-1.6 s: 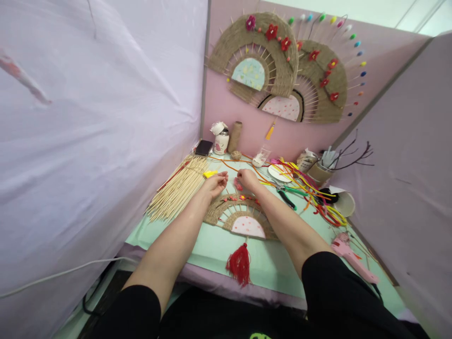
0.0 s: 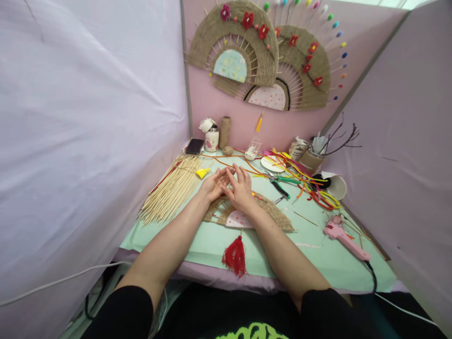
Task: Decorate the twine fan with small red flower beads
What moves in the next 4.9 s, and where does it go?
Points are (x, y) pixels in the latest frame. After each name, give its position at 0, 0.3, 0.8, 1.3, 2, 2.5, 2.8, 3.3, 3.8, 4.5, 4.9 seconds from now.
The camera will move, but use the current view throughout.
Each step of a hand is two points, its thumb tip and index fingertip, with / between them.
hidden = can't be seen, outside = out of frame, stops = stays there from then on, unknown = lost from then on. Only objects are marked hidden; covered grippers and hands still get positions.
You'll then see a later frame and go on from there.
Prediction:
small red clay bead: hidden hidden hidden hidden (232, 177) (232, 177) (234, 178) (222, 171) (217, 170) (215, 170) (212, 171)
left hand: (222, 169)/(229, 166) (226, 180)/(229, 165) (229, 173)/(237, 169) (205, 161)/(221, 161) (231, 176)/(233, 175) (232, 177)/(232, 174) (235, 179)/(233, 176) (222, 170)/(224, 168) (220, 171)/(216, 167) (214, 169)/(212, 166) (212, 174)/(214, 165)
right hand: (223, 186)/(225, 169) (226, 183)/(227, 170) (232, 179)/(229, 178) (218, 191)/(213, 179) (234, 177)/(229, 175) (233, 178)/(231, 178) (235, 181)/(233, 181) (246, 164)/(243, 165) (231, 171)/(228, 171) (232, 174)/(227, 175) (233, 171)/(228, 165)

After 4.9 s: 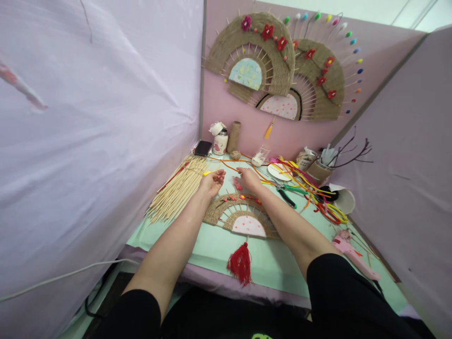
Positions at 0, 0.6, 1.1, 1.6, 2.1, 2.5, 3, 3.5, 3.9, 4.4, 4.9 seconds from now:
left hand: (221, 177)/(223, 168) (216, 161)/(230, 162) (206, 161)/(224, 160) (202, 165)/(220, 160) (208, 166)/(227, 163) (209, 166)/(228, 164) (214, 168)/(235, 165) (211, 168)/(230, 164) (211, 167)/(231, 164) (208, 167)/(228, 164) (204, 167)/(226, 163)
right hand: (240, 176)/(236, 169) (219, 194)/(220, 177) (213, 207)/(212, 182) (214, 209)/(217, 182) (215, 204)/(220, 177) (218, 206)/(222, 177) (228, 196)/(228, 175) (225, 201)/(226, 178) (226, 199)/(228, 176) (221, 207)/(221, 182) (222, 206)/(222, 183)

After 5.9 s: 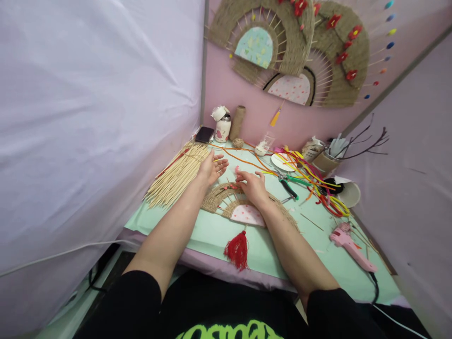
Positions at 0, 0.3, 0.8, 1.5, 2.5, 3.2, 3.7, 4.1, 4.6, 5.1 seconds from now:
left hand: (213, 149)/(222, 156) (211, 147)/(221, 155) (210, 148)/(221, 155) (215, 151)/(222, 157) (240, 173)/(234, 170) (242, 171)/(239, 168) (237, 171)/(235, 173) (236, 172)/(235, 174) stops
right hand: (241, 181)/(235, 174) (239, 182)/(233, 177) (239, 182)/(233, 178) (243, 185)/(234, 181) (252, 177)/(247, 173) (261, 172)/(259, 167) (252, 172)/(249, 167) (251, 174)/(246, 173) (253, 178)/(247, 176) (250, 178)/(249, 179)

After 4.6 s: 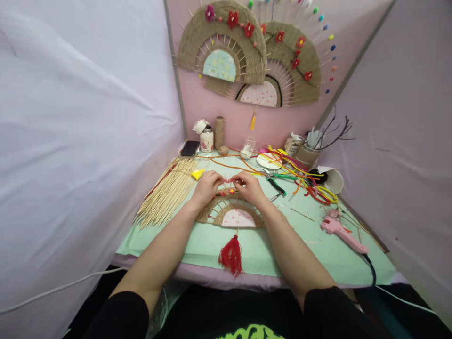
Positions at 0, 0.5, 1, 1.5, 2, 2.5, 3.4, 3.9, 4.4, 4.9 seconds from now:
red-pink clay in clear wrapper: (227, 181) (228, 182) (239, 173) (230, 184) (241, 178) (220, 183) hidden hidden hidden hidden
small red clay bead: hidden hidden hidden hidden hidden (233, 179) (220, 185) (221, 184) stops
left hand: (223, 180)/(224, 182) (224, 180)/(224, 182) (217, 178)/(217, 178) (233, 181)/(230, 182) (216, 181)/(220, 178) (216, 181)/(219, 182) (202, 165)/(222, 164) (197, 166)/(215, 163) (196, 168)/(217, 165) (216, 168)/(226, 173)
right hand: (237, 183)/(231, 182) (235, 184)/(234, 185) (243, 176)/(242, 177) (232, 184)/(232, 185) (237, 178)/(236, 179) (232, 178)/(232, 179) (225, 188)/(216, 175) (217, 194)/(211, 177) (211, 199)/(207, 180) (225, 182)/(227, 171)

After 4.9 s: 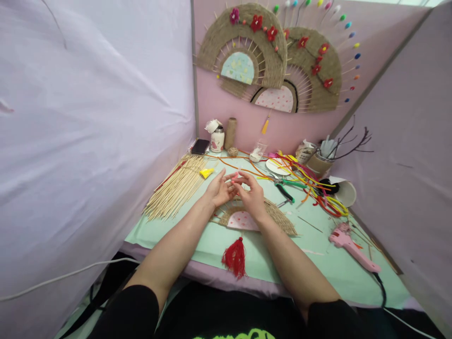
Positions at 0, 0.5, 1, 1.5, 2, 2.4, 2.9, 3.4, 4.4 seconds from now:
small red clay bead: (232, 183) (237, 180) (240, 184) (224, 173) (219, 170) (221, 170) (219, 170) (217, 172) hidden
left hand: (227, 168)/(236, 174) (237, 180)/(236, 178) (242, 185)/(239, 182) (226, 168)/(224, 170) (221, 168)/(219, 167) (222, 171)/(219, 166) (221, 174)/(219, 167) (217, 172)/(219, 169) (214, 166)/(227, 166)
right hand: (235, 183)/(237, 172) (240, 180)/(237, 178) (241, 186)/(239, 186) (245, 166)/(242, 168) (235, 172)/(234, 174) (237, 174)/(234, 176) (240, 176)/(237, 179) (245, 178)/(242, 172) (226, 186)/(228, 167)

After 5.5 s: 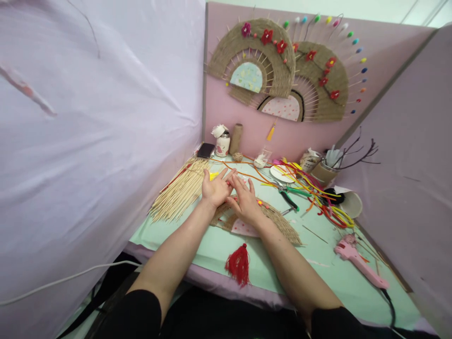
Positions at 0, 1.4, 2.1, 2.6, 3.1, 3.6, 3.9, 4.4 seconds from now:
left hand: (209, 166)/(228, 165) (206, 168)/(226, 165) (213, 170)/(233, 169) (215, 172)/(235, 172) (214, 171)/(235, 172) (221, 172)/(219, 171) stops
right hand: (226, 198)/(228, 175) (225, 202)/(225, 179) (227, 198)/(228, 177) (231, 190)/(229, 181) (234, 186)/(233, 178) (236, 192)/(233, 187) (235, 193)/(230, 190) (235, 194)/(229, 191)

